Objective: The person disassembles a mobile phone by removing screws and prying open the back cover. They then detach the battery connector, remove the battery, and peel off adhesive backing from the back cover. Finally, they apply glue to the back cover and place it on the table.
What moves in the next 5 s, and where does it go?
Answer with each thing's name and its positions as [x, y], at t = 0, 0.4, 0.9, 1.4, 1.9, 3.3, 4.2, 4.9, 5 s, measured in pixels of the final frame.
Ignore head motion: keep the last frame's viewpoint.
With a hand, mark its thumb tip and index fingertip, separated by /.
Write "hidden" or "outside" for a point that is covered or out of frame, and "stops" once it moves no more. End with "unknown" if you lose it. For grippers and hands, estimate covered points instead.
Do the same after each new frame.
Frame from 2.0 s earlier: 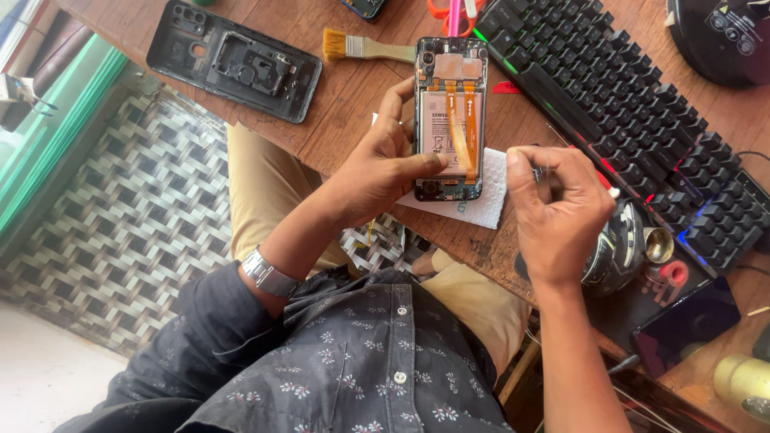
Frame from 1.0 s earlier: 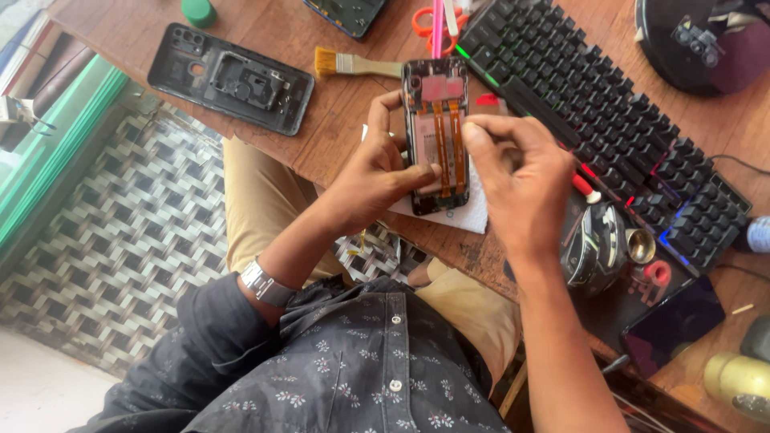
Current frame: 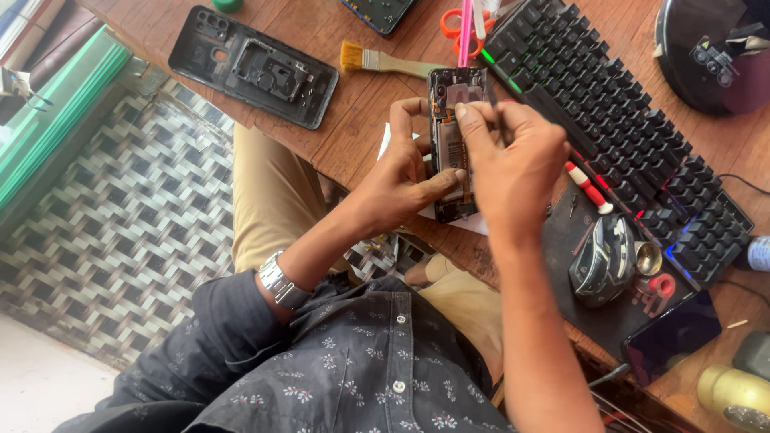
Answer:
opened phone body with battery: [457, 142] [452, 128] [461, 145] [462, 144] [462, 144] [458, 148] [459, 152] [460, 158] [462, 159]
flat metal pry tool: [490, 120] [459, 117] [536, 107] [519, 101] [520, 78] [554, 177] [543, 219] [512, 215] [534, 217]
orange flex ribbon cable: hidden hidden [464, 158] [467, 156] [468, 154] [473, 165] [472, 159] [477, 160] [487, 163]
left hand: [459, 173]/[436, 111] [458, 173]/[434, 114] [457, 174]/[435, 113] [461, 177]/[435, 114] [468, 176]/[437, 114] [471, 148]/[428, 115] [480, 151]/[426, 108] [483, 155]/[435, 86] [477, 145]/[431, 87]
right hand: [465, 108]/[475, 123] [445, 127]/[466, 116] [491, 120]/[501, 123] [475, 119]/[504, 123] [481, 107]/[505, 116] [488, 179]/[512, 158] [485, 207]/[518, 190] [501, 213]/[507, 196] [512, 204]/[526, 191]

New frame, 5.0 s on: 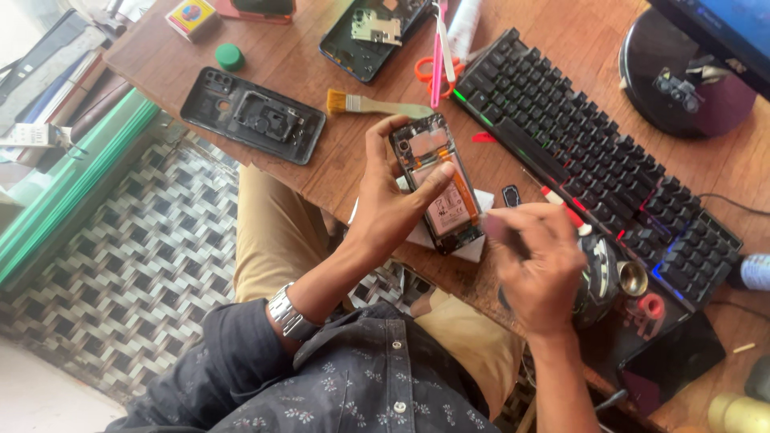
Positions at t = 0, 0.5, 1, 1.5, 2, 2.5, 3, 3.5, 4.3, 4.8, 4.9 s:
opened phone body with battery: [438, 184] [405, 171] [413, 184] [419, 180] [419, 181] [414, 176] [411, 187] [394, 213] [400, 217] stops
flat metal pry tool: [504, 235] [500, 175] [543, 183] [490, 252] [477, 248] [535, 263] [533, 248] [523, 265] stops
orange flex ribbon cable: [462, 188] [481, 144] stops
left hand: [449, 171]/[407, 122] [402, 151]/[363, 99] [403, 176]/[375, 119] [417, 176]/[391, 114] [415, 179]/[391, 118] [408, 175]/[383, 107] [418, 192]/[384, 131] [402, 211]/[332, 175] [407, 217]/[355, 165] [405, 211]/[356, 168] [405, 210]/[356, 167]
right hand: [487, 224]/[498, 211] [503, 171]/[512, 157] [525, 181]/[535, 170] [468, 245]/[476, 231] [483, 249]/[488, 231] [532, 265]/[541, 258] [538, 240]/[549, 227] [447, 248]/[457, 238] [449, 250]/[456, 242] [450, 246]/[454, 231] [450, 244]/[452, 229]

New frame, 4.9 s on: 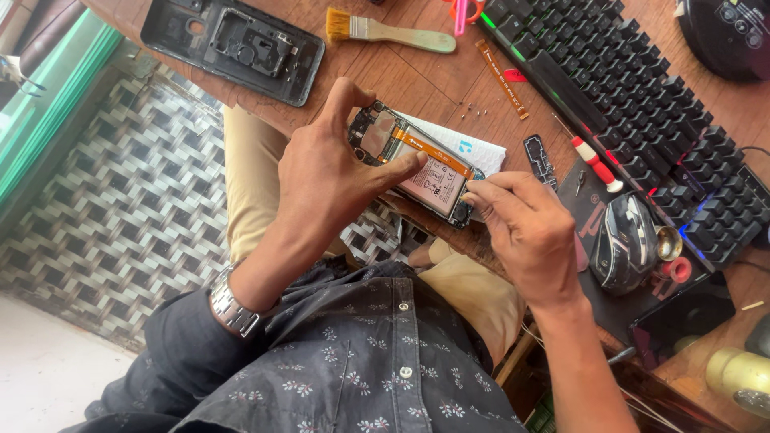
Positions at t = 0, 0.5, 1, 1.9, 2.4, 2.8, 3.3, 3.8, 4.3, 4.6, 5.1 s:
opened phone body with battery: [417, 165] [418, 164] [419, 165] [433, 150] [444, 131] [450, 125] [500, 104] [461, 121] [484, 141] [489, 144] [497, 153]
phone display panel with gold backing: hidden hidden hidden hidden hidden hidden hidden [475, 127] [490, 141] [495, 144] [503, 154]
left hand: [421, 160]/[365, 108] [422, 163]/[368, 107] [424, 161]/[371, 104] [430, 150]/[404, 72] [445, 128]/[427, 40] [451, 97]/[444, 42] [526, 146]/[505, 4] [487, 198]/[469, 52] [501, 216]/[502, 66] [504, 214]/[508, 67] [507, 226]/[520, 78]
right hand: [470, 199]/[474, 182] [469, 202]/[473, 186] [465, 207]/[471, 194] [503, 210]/[508, 199] [507, 223]/[534, 196] [445, 197]/[498, 151] [482, 164]/[508, 176] [497, 192]/[514, 149] [502, 181]/[509, 156] [501, 197]/[511, 166] [510, 206]/[522, 177]

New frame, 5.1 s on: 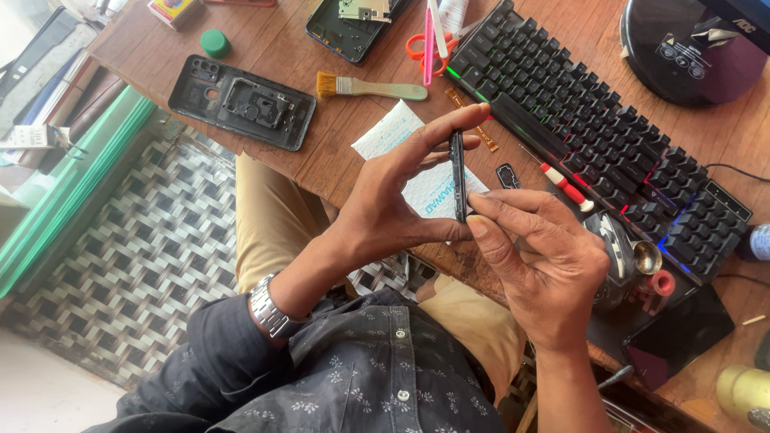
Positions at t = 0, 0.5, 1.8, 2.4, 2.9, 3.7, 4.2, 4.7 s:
opened phone body with battery: [458, 177] [452, 174] [445, 171] [444, 170] [447, 171] [453, 176] [452, 186] [450, 193]
phone display panel with gold backing: [463, 177] [462, 171] [489, 148] [490, 147] [484, 153] [498, 151] [523, 161] [538, 165]
left hand: [475, 241]/[469, 113] [473, 237]/[460, 110] [443, 247]/[441, 110] [443, 248]/[441, 109] [452, 232]/[445, 112] [459, 225]/[448, 116] [453, 236]/[445, 131] [450, 237]/[443, 140]
right hand: [475, 223]/[483, 196] [470, 213]/[484, 187] [458, 211]/[476, 170] [453, 209]/[474, 171] [442, 217]/[478, 168] [496, 187]/[524, 172] [540, 177]/[580, 163] [562, 184]/[615, 166]

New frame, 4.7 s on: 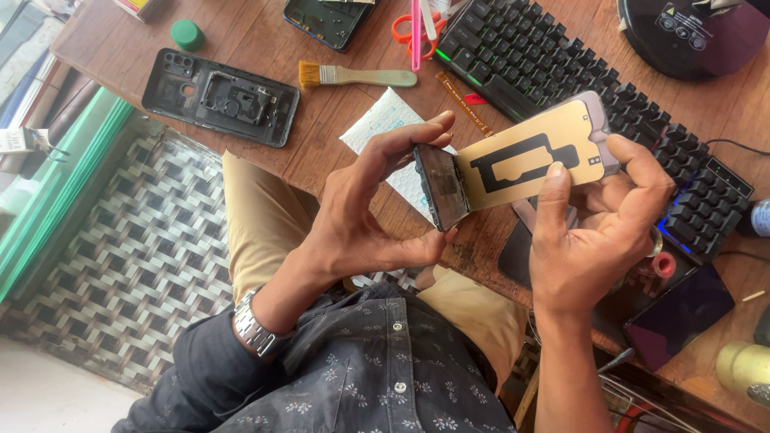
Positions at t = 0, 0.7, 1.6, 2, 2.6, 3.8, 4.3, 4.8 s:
opened phone body with battery: [442, 186] [433, 191] [419, 254] [422, 196] [440, 163] [446, 164] [443, 159] [448, 167]
phone display panel with gold backing: [533, 152] [536, 152] [448, 208] [465, 180] [466, 176] [475, 144] [484, 126] [497, 146]
left hand: [443, 232]/[430, 132] [433, 232]/[415, 140] [411, 208]/[431, 174] [436, 165]/[434, 116] [454, 188]/[450, 96] [464, 210]/[437, 92] [457, 211]/[444, 90] [439, 225]/[458, 100]
right hand: [559, 170]/[614, 150] [564, 172]/[617, 153] [456, 244]/[467, 228] [472, 243]/[485, 236] [481, 141]/[479, 109] [484, 140]/[483, 120] [487, 141]/[488, 101] [504, 178]/[505, 126]

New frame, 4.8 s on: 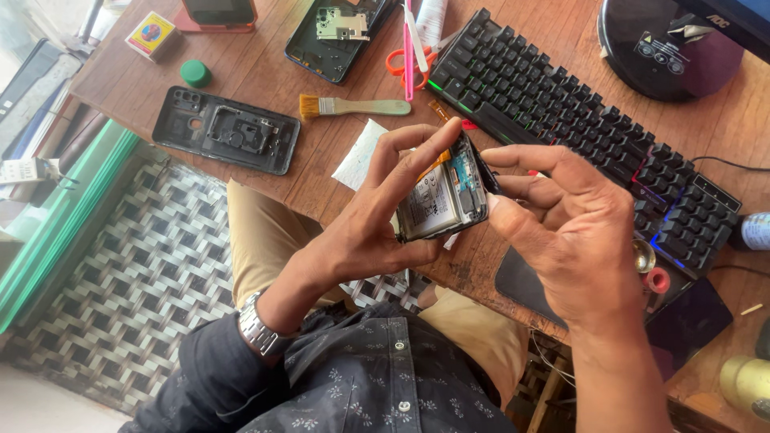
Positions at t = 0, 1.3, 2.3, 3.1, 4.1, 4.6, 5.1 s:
opened phone body with battery: [440, 192] [436, 206] [440, 208] [441, 193] [417, 199] [414, 195] [409, 196]
phone display panel with gold backing: [485, 172] [473, 204] [485, 230] [478, 214] [440, 194] [440, 192] [428, 176]
left hand: [434, 247]/[446, 131] [428, 257]/[449, 141] [429, 264]/[463, 146] [441, 254]/[461, 128] [431, 231]/[450, 127] [427, 184]/[420, 100] [411, 166]/[390, 98]
right hand: [493, 202]/[492, 153] [491, 212]/[477, 175] [496, 206]/[473, 167] [490, 171]/[473, 144] [442, 203]/[449, 153] [430, 215]/[450, 150] [446, 237]/[452, 187]

